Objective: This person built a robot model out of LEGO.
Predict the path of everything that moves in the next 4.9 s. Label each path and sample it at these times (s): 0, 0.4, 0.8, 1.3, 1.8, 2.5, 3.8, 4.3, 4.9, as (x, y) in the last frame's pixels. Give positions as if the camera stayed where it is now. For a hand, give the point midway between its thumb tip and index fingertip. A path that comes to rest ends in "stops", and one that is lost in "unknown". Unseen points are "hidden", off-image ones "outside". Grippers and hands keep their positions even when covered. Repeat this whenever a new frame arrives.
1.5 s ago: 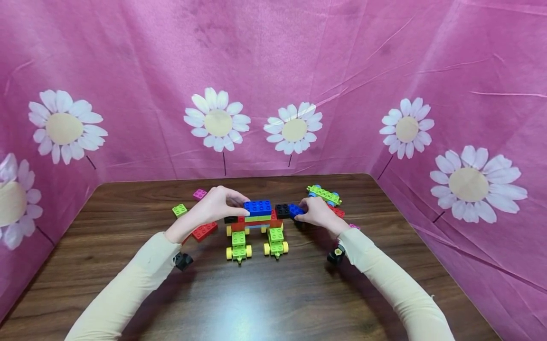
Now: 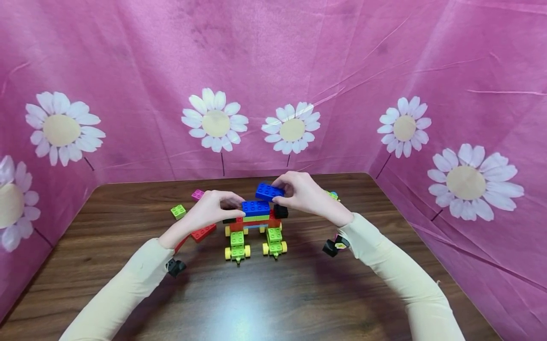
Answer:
blue 2x4 brick: (270, 192) (262, 198) (257, 201) stops
right hand: (278, 196) (270, 201) (265, 202) (264, 202) (263, 204) (268, 202) stops

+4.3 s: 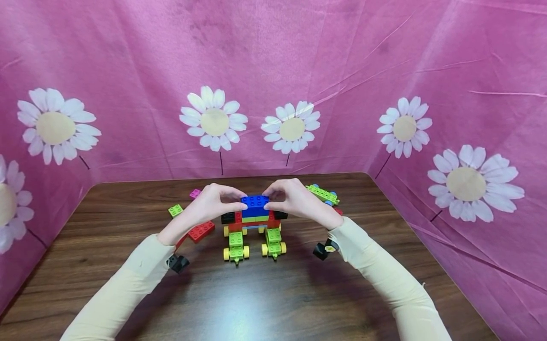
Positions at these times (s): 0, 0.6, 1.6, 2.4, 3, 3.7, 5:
red 2x4 brick: (180, 242) (180, 242) (180, 242) (180, 242) (174, 235) (176, 211) (237, 197)
left hand: (250, 204) (250, 204) (246, 203) (184, 226) (182, 237) (180, 214) (242, 199)

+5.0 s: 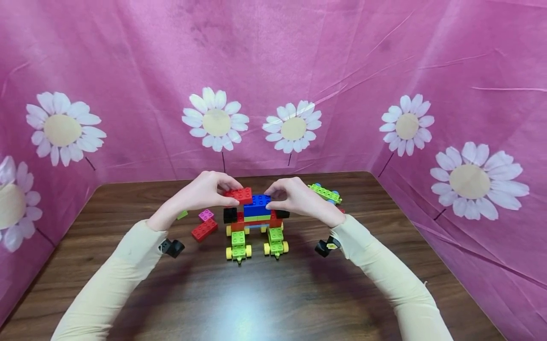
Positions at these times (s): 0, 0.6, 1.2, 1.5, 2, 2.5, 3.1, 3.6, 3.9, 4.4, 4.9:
right hand: (270, 203) (270, 203) (270, 203) (269, 203) (270, 203) (270, 203) (269, 203) (289, 192) (321, 187) (342, 212) (340, 215)

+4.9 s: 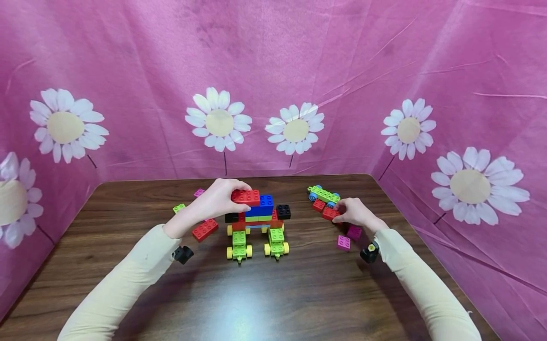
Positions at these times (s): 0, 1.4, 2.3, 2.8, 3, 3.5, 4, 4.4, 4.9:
red 2x4 brick: (332, 215) (295, 188) (274, 197) stops
right hand: (341, 217) (299, 191) (277, 199) (271, 199) stops

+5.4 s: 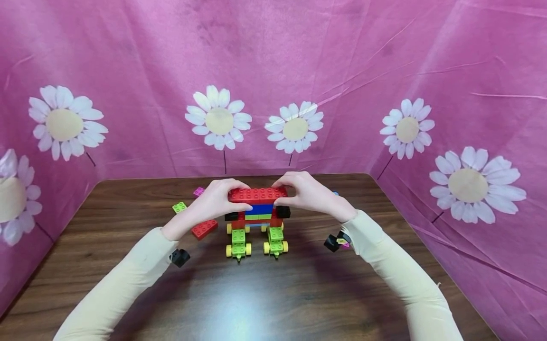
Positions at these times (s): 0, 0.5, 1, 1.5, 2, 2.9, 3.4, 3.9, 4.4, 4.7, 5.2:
red 2x4 brick: (204, 227) (204, 227) (204, 227) (206, 225) (203, 220) (219, 177) (242, 174) (254, 183) (257, 188) stops
left hand: (255, 201) (220, 197) (207, 223) (207, 232) (204, 222) (218, 178) (242, 175) (255, 184) (258, 188) (261, 190) (263, 190)

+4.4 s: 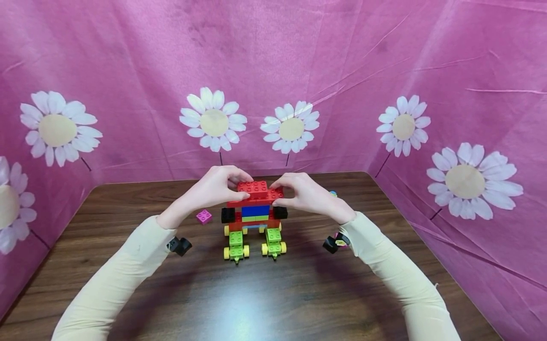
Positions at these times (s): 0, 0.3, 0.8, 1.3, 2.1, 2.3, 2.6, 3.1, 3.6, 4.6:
left hand: (254, 189) (256, 191) (258, 192) (258, 192) (249, 191) (249, 191) (249, 192) (248, 192) (249, 192) (240, 188)

